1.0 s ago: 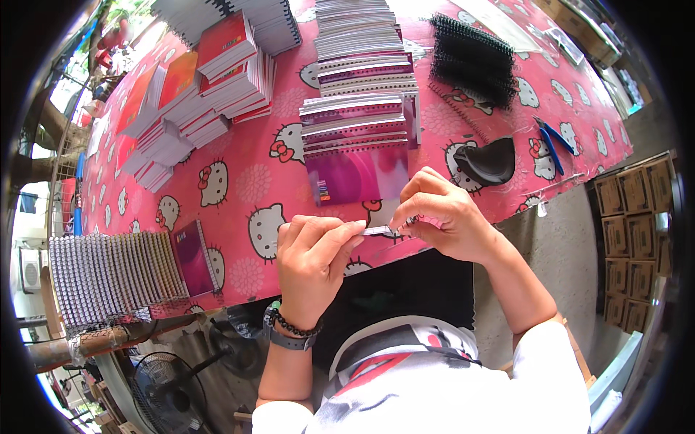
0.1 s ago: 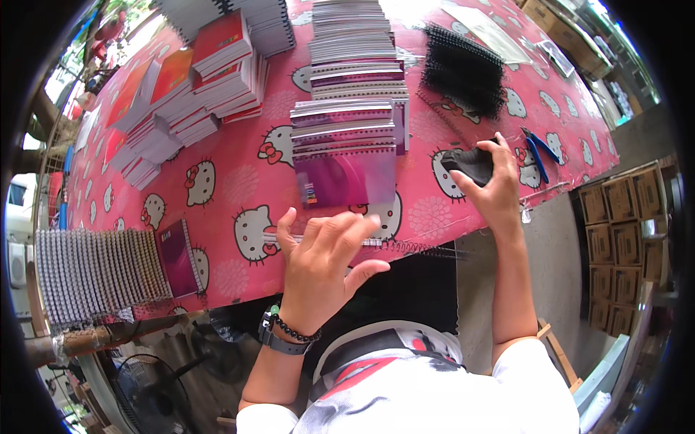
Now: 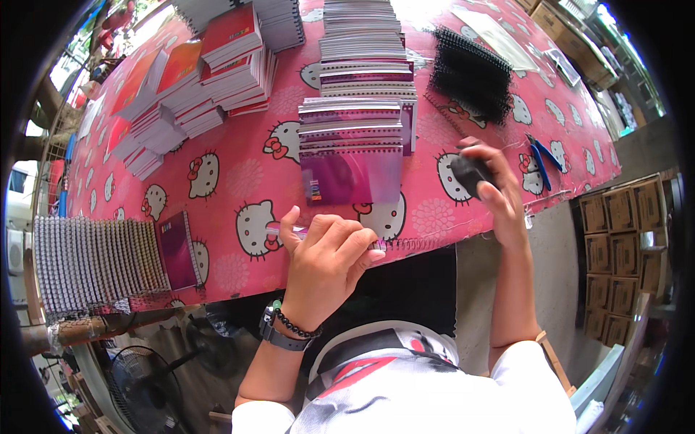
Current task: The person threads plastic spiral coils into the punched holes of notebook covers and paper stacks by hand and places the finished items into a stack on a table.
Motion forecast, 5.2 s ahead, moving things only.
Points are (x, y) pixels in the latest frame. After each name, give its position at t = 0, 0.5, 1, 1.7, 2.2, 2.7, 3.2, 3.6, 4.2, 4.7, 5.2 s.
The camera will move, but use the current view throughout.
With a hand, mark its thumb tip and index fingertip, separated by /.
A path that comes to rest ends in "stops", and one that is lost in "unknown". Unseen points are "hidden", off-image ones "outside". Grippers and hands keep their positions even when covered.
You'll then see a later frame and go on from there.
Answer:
purple notebook: (326, 239) (317, 260) (305, 271) (310, 259) (298, 263) (333, 258) (334, 270) (320, 271) (159, 242) (174, 250) (170, 242)
black spiral coil: (415, 245) (385, 284) (366, 288) (351, 272) (340, 278) (341, 244) (337, 252) (327, 265) (184, 240) (189, 246) (186, 239)
black rubber pad: (472, 176) (399, 263) (376, 241) (343, 226) (313, 255) (455, 177) stops
left hand: (381, 256)/(368, 237) (362, 276)/(349, 251) (368, 276)/(335, 217) (342, 262)/(293, 233) (343, 262)/(295, 232) (315, 237)/(321, 220) (324, 260)/(310, 245) (329, 268)/(318, 254) (156, 272)/(139, 267) (197, 258)/(170, 248) (209, 253)/(189, 235)
right hand: (469, 187)/(462, 156) (451, 276)/(389, 252) (382, 253)/(378, 228) (341, 228)/(353, 206) (318, 247)/(317, 221) (450, 183)/(469, 162) (334, 256)/(323, 232) (324, 276)/(333, 247) (343, 249)/(346, 187) (328, 406)/(295, 407) (442, 155)/(455, 126)

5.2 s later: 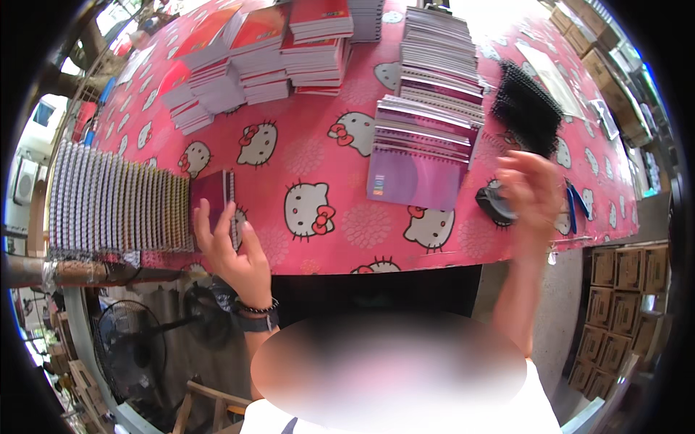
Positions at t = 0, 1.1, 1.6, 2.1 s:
purple notebook: (213, 202) (230, 210) stops
black spiral coil: (232, 202) (248, 209) stops
purple notebook: (414, 179) (369, 224) stops
black spiral coil: hidden (536, 131) (461, 242) (460, 243)
left hand: (247, 223)/(231, 200) (409, 232)/(411, 223) (411, 236)/(413, 229) (423, 251)/(422, 230)
right hand: (502, 178)/(516, 155) (526, 138)/(533, 124) (447, 247)/(440, 230) (477, 211)/(494, 174)

